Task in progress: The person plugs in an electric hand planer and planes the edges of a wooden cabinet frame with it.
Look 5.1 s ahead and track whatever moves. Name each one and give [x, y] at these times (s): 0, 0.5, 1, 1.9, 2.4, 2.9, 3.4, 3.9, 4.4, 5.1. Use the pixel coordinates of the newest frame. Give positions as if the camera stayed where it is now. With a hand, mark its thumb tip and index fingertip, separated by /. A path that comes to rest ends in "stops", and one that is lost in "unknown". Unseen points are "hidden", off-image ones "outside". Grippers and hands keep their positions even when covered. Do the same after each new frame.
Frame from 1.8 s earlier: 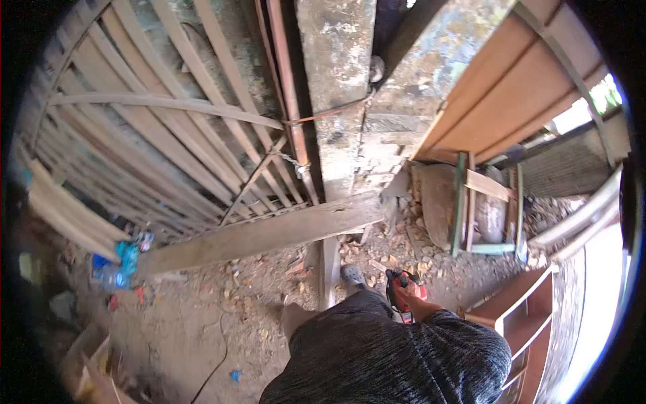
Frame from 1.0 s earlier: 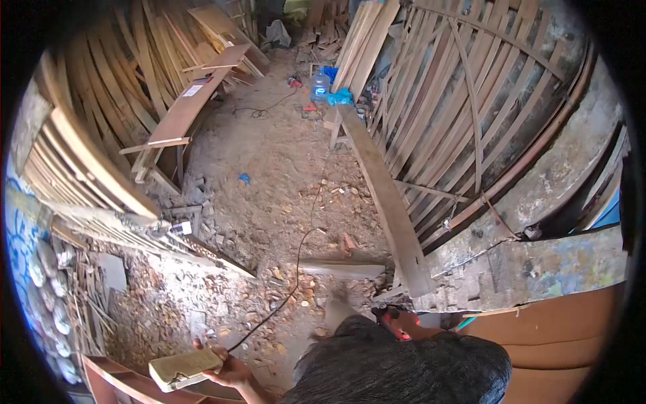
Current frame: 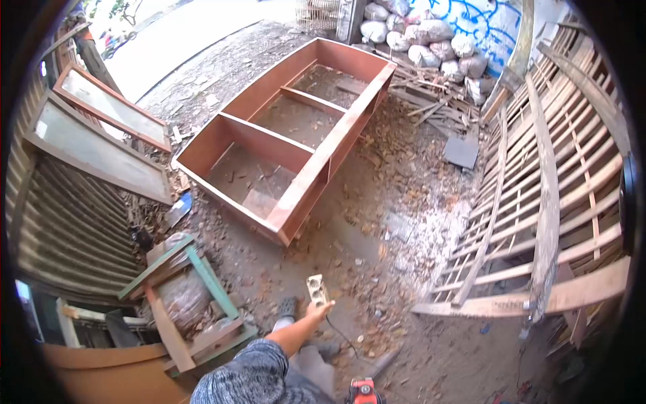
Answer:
red electric hand planer: [364, 393] [340, 315] [317, 295] [296, 292] [307, 292] [289, 277] [283, 287] [280, 288] [257, 298] [267, 284]
cream power strip with black cable: [318, 292] [309, 280] [306, 273] stops
left hand: [334, 301]/[324, 298] [321, 285]/[310, 287] [304, 269]/[302, 277] [303, 301]/[299, 300] [305, 306]/[301, 303] [276, 283]/[277, 280] [285, 292]/[285, 290] [268, 297]/[271, 293] [250, 302]/[248, 300] [258, 289]/[258, 290]
right hand: [357, 386]/[369, 380] [334, 329]/[342, 330] [315, 306]/[321, 302] [297, 288]/[300, 284] [279, 283]/[282, 284] [323, 299]/[318, 297] [320, 291]/[319, 293] [323, 299]/[325, 300] [315, 289]/[311, 285] [381, 270]/[379, 273]

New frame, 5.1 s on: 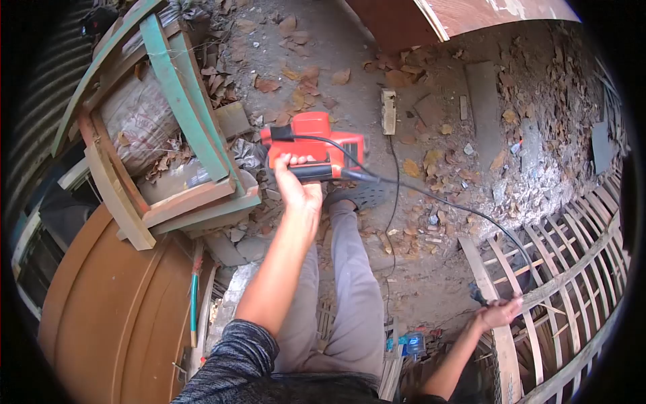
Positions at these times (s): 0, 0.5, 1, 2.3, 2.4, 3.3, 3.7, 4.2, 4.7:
red electric hand planer: [314, 150] [350, 236] [216, 238] [247, 260] [247, 260] [272, 252] [281, 249] [287, 244] [296, 236]
cream power strip with black cable: [389, 112] [389, 112] [389, 112] [394, 108] [400, 110] [432, 118] [432, 118] [432, 118] [431, 129]
left hand: [286, 154]/[287, 159] [313, 272]/[323, 253] [188, 269]/[191, 275] [216, 291]/[219, 273] [217, 291]/[220, 272] [240, 281]/[242, 260] [246, 280]/[247, 258] [252, 275]/[252, 255] [263, 268]/[264, 246]
right hand: [522, 298]/[515, 291] [486, 199]/[482, 189] [360, 181]/[349, 171] [384, 136]/[393, 126] [400, 132]/[409, 124] [439, 137]/[450, 135] [437, 132]/[452, 129] [434, 132]/[449, 133] [441, 140]/[454, 135]

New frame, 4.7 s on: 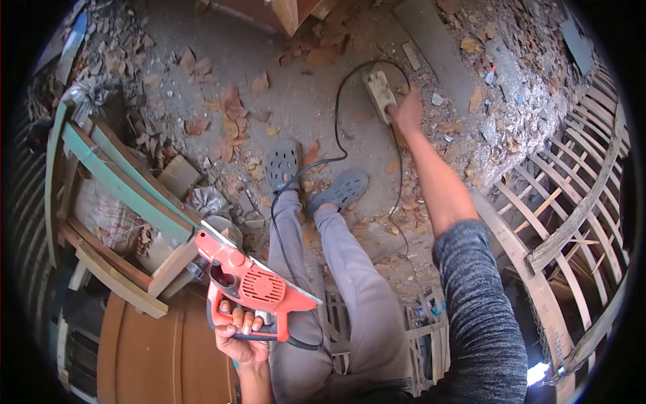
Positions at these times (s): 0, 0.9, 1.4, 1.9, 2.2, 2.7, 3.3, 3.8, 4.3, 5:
red electric hand planer: [252, 286] [494, 348] [533, 277] [335, 5] outside hidden hidden hidden hidden outside
cream power strip with black cable: [381, 96] hidden hidden hidden hidden [412, 140] stops
left hand: [230, 327]/[224, 307] outside/[493, 348] [231, 330]/[182, 263] [270, 272]/[249, 243] [277, 272]/[263, 249] [288, 273]/[273, 252] [289, 270]/[274, 249] [281, 271]/[267, 249] [281, 269]/[266, 247] [285, 267]/[269, 244]
right hand: [396, 104]/[409, 93] [470, 386]/[498, 345] [486, 393]/[530, 331] [429, 153]/[435, 77] [264, 6]/outside unknown

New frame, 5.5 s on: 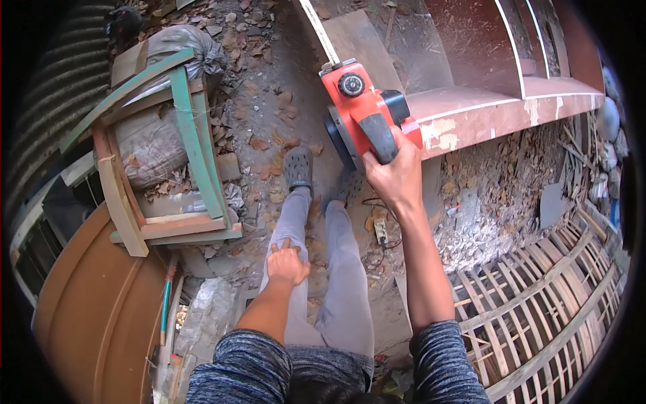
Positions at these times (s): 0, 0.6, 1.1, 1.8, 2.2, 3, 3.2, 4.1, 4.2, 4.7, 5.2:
red electric hand planer: [365, 114] outside outside [404, 205] [398, 208] [351, 74] [322, 23] outside outside hidden hidden
left hand: [305, 264]/[296, 250] [305, 260]/[296, 247] [298, 256]/[291, 244] [304, 261]/[296, 247] [306, 263]/[297, 249] [308, 262]/[298, 249] [307, 258]/[298, 245] [305, 238]/[295, 225] [294, 227]/[283, 206] [239, 148]/[243, 137] [226, 113]/[233, 111]
right hand: [367, 153]/[376, 139] outside/[307, 0] outside [405, 244]/[411, 234] [396, 246]/[405, 237] [352, 103]/[363, 91] [324, 34]/[336, 28] outside outside unknown

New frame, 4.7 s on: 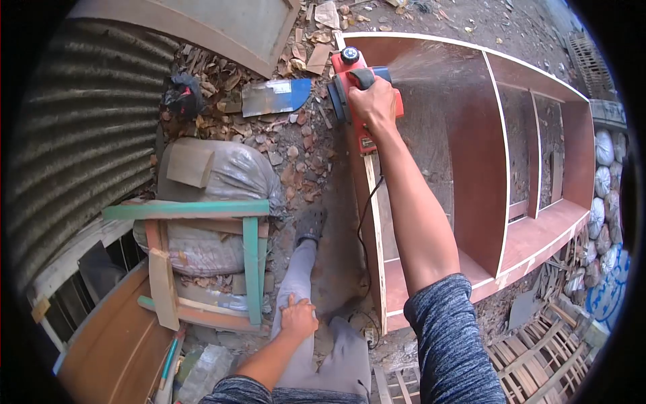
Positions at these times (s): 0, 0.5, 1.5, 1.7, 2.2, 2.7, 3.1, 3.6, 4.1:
red electric hand planer: [358, 94] [345, 48] [413, 239] [421, 313] [415, 388] [387, 359] [389, 341] [393, 313] [393, 275]
left hand: [313, 321]/[313, 310] [311, 304]/[311, 296] [310, 299]/[307, 290] [315, 311]/[312, 304] [327, 362]/[326, 351] [321, 364]/[318, 355] [320, 362]/[316, 353] [319, 360]/[314, 350] [319, 355]/[315, 346]
right hand: [354, 85]/[361, 84] [339, 37]/[349, 42] [412, 267]/[420, 261] [417, 338]/[424, 332] [404, 402]/[412, 398] [383, 378]/[389, 372] [383, 361]/[391, 356] [387, 332]/[394, 324] [388, 289]/[396, 282]

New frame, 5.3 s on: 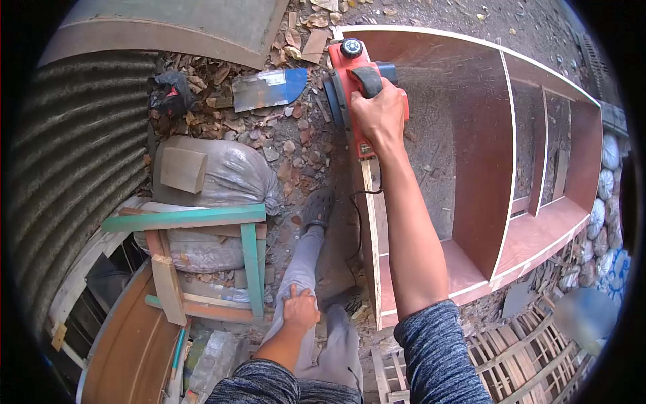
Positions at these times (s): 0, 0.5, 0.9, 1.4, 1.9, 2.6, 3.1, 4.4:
red electric hand planer: [361, 91] [341, 34] [367, 56] [409, 342] [402, 391] [381, 353] [383, 337] hidden
left hand: [314, 311]/[313, 301] [314, 302]/[312, 293] [312, 299]/[309, 290] [316, 313]/[312, 304] [324, 355]/[323, 344] [320, 357]/[316, 348] [318, 356]/[314, 347] unknown
right hand: [357, 91]/[364, 85] [333, 24]/[343, 25] [371, 69]/[377, 61] [401, 364]/[408, 361] outside/[398, 400] [375, 369]/[382, 365] [375, 353]/[383, 350] unknown

